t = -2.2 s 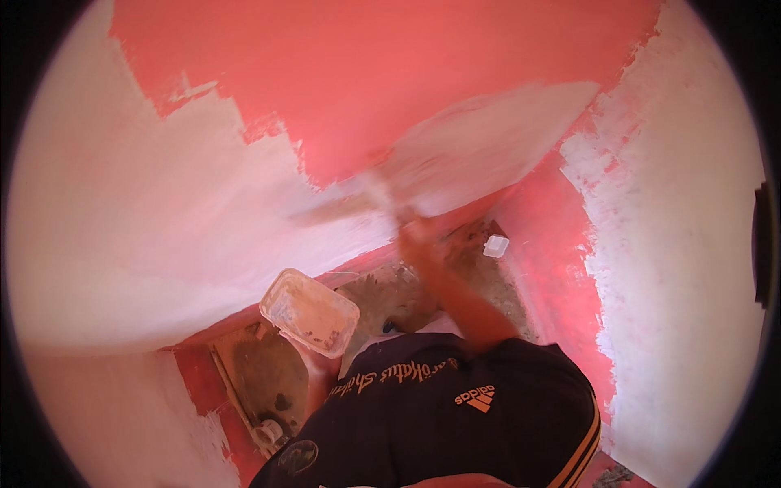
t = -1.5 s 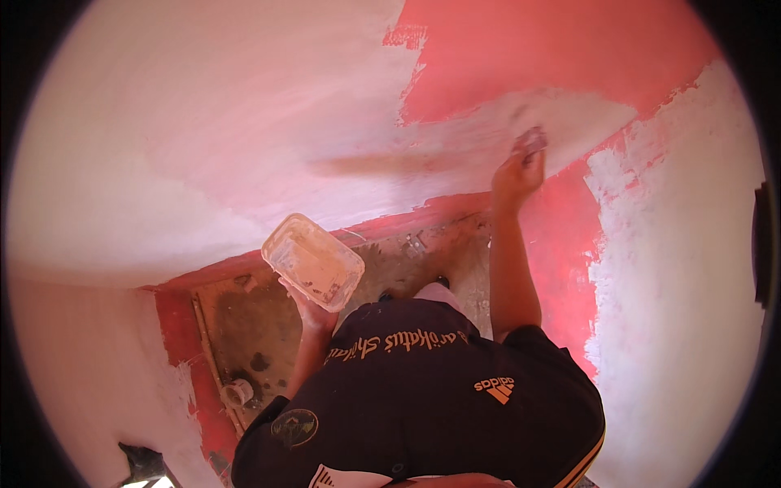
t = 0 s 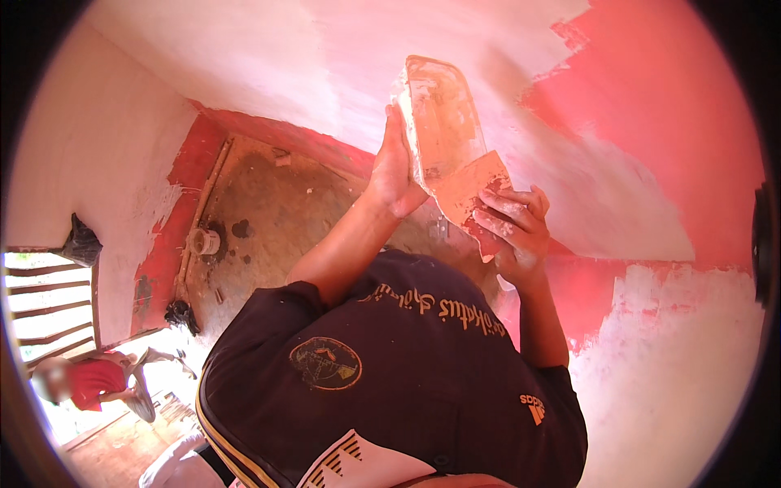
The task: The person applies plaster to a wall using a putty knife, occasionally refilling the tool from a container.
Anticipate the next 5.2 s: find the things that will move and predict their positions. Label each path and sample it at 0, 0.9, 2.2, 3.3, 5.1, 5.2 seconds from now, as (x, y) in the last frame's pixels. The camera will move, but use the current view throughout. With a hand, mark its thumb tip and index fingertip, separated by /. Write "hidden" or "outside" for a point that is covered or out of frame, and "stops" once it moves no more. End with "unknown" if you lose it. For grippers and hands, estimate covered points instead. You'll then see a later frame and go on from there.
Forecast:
clear plastic plaster tub: (439, 120) (455, 167) (397, 130) (375, 122) (355, 113) (356, 114)
wide putty knife: (473, 199) (472, 274) (491, 146) (463, 146) (430, 139) (430, 139)
left hand: (391, 109)/(442, 100) (405, 161)/(456, 148) (349, 140)/(381, 112) (331, 132)/(374, 107) (321, 129)/(354, 106) (321, 129)/(355, 106)
right hand: (499, 232)/(478, 216) (490, 302)/(488, 283) (500, 178)/(500, 160) (462, 177)/(462, 160) (443, 162)/(442, 145) (440, 164)/(438, 146)

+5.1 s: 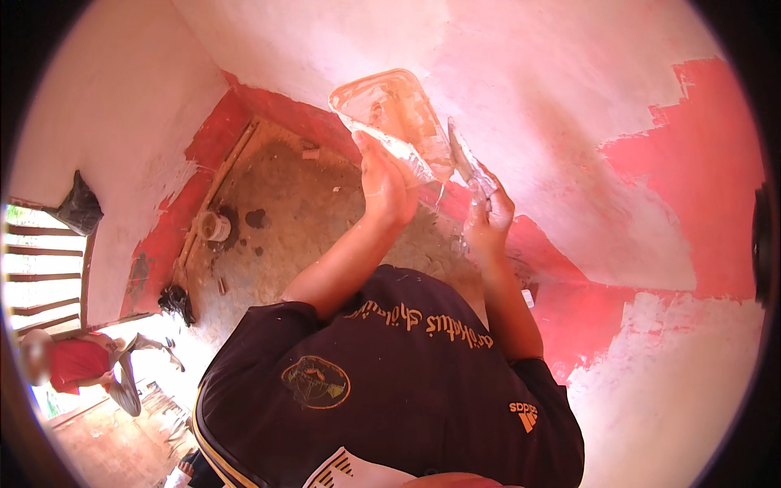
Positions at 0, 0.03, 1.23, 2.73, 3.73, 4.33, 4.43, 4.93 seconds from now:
wide putty knife: (465, 159) (465, 159) (481, 152) (540, 177) (488, 167) (471, 178) (466, 172) (474, 187)
left hand: (357, 135)/(390, 115) (357, 135)/(391, 115) (358, 139)/(387, 118) (334, 141)/(377, 111) (346, 146)/(380, 121) unknown
right hand: (476, 184)/(476, 166) (473, 185)/(472, 166) (486, 181)/(486, 169) (550, 206)/(556, 194) (500, 194)/(506, 180) (484, 201)/(486, 185) (474, 201)/(474, 190) (481, 200)/(479, 186)

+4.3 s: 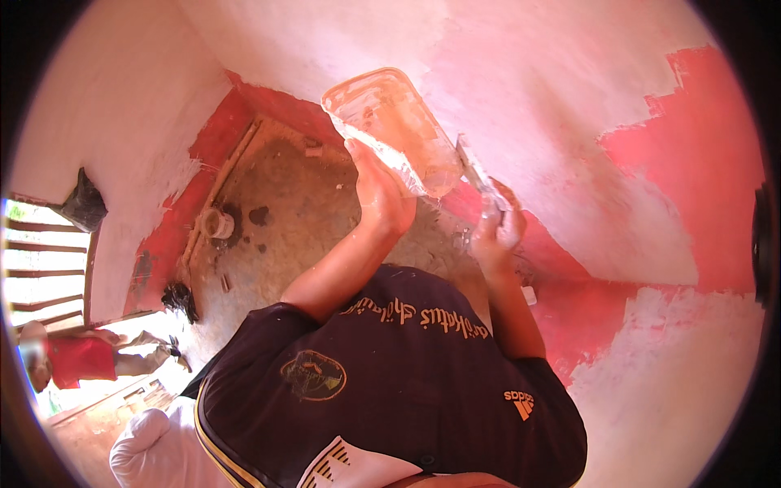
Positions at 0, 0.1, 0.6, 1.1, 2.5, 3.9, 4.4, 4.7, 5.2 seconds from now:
clear plastic plaster tub: hidden hidden hidden (400, 122) hidden (389, 125) (401, 134) (399, 130) (368, 138)
wide putty knife: (476, 173) (470, 168) (478, 183) (482, 163) (458, 179) (470, 145) (446, 159) (430, 186) (420, 200)
right hand: (489, 196)/(491, 180) (478, 197)/(478, 185) (486, 195)/(484, 182) (490, 185)/(489, 181) (475, 196)/(472, 183) (509, 150)/(471, 117) (464, 152)/(437, 116) (446, 165)/(416, 131) (435, 167)/(424, 142)

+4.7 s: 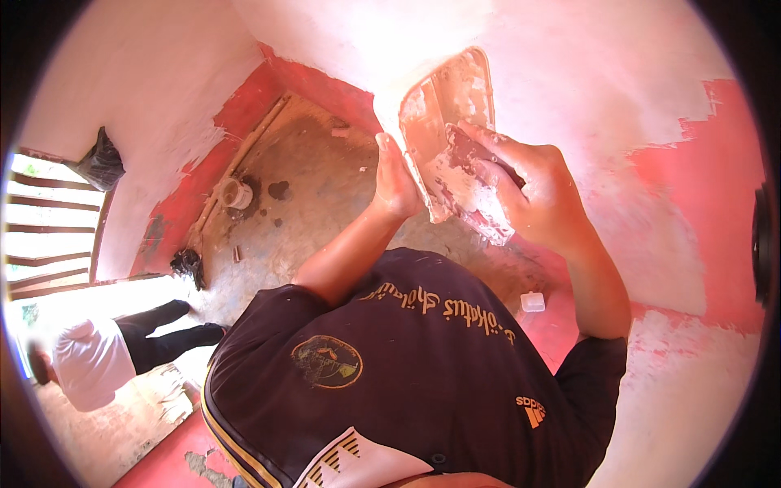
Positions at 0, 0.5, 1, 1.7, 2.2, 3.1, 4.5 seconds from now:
clear plastic plaster tub: (444, 122) (410, 125) (401, 128) (437, 150) (434, 138) (439, 126) (465, 168)
wide putty knife: (471, 183) (457, 195) (451, 192) (458, 166) (482, 177) (447, 201) (481, 199)
left hand: (376, 131)/(436, 102) (353, 166)/(405, 112) (347, 159)/(417, 122) (400, 160)/(455, 129) (395, 159)/(433, 121) (399, 169)/(438, 111) (461, 203)/(463, 148)
right hand: (489, 164)/(464, 126) (476, 165)/(468, 138) (482, 162)/(473, 136) (495, 141)/(495, 114) (526, 152)/(522, 132) (489, 179)/(485, 157) (500, 191)/(483, 175)

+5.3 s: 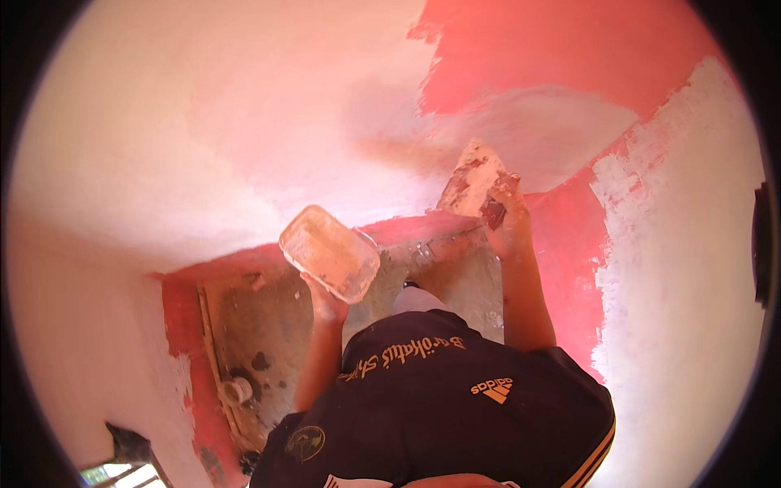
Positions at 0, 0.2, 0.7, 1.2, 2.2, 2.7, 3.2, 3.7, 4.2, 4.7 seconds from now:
clear plastic plaster tub: (330, 254) (311, 256) (320, 251) (314, 252) stops
wide putty knife: (476, 182) (499, 164) (447, 143) (463, 154) (462, 173) (466, 171) (471, 173) (495, 170) (525, 166) (530, 164)
left hand: (298, 275)/(320, 244) (283, 274)/(304, 247) (297, 266)/(309, 244) (288, 261)/(304, 246) (284, 258)/(302, 246) (284, 258)/(300, 248) (285, 259)/(304, 251) stops
right hand: (494, 190)/(496, 177) (508, 170)/(512, 164) (433, 163)/(442, 145) (474, 173)/(475, 162) (487, 188)/(480, 184) (480, 190)/(476, 184) (490, 189)/(479, 187) (506, 187)/(492, 190) (530, 179)/(517, 179) (520, 177)/(513, 173)

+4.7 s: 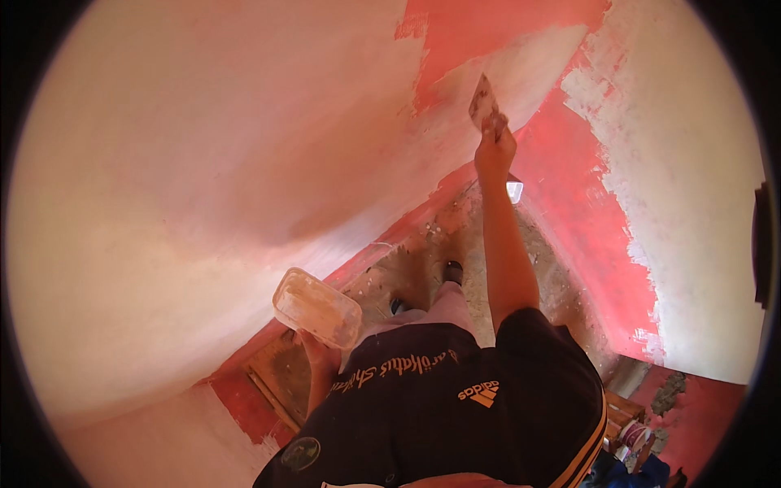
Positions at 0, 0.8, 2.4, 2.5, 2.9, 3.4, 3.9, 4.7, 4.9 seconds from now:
wide putty knife: (484, 105) (456, 128) (460, 123) (439, 120) (450, 112) (411, 143) (388, 179) (406, 170) (457, 159)
right hand: (481, 125)/(471, 123) (460, 151)/(451, 145) (435, 166)/(430, 163) (420, 165)/(416, 160) (438, 149)/(433, 141) (411, 175)/(410, 165) (400, 197)/(400, 188) (409, 188)/(409, 176) (444, 185)/(440, 176)

